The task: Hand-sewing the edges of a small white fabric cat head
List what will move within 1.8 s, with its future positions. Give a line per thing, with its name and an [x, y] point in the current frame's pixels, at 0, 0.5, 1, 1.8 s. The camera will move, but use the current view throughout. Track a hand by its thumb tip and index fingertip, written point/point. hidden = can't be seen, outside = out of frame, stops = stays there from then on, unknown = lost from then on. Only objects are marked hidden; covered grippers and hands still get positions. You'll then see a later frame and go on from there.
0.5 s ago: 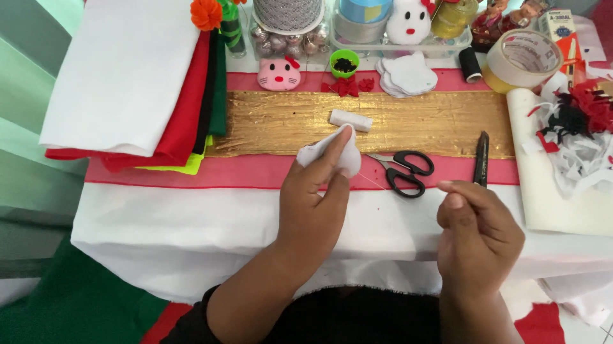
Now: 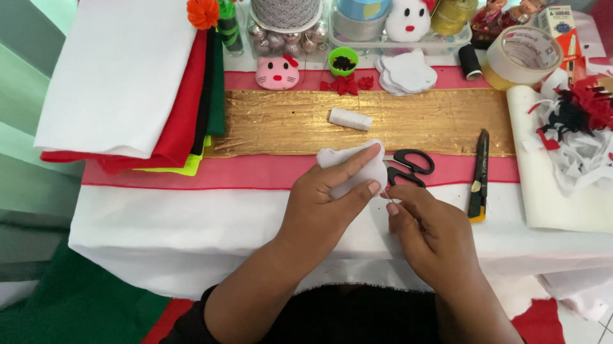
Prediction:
right hand: [396, 208]/[388, 195] [394, 209]/[386, 200] [395, 207]/[386, 210] [397, 205]/[389, 201]

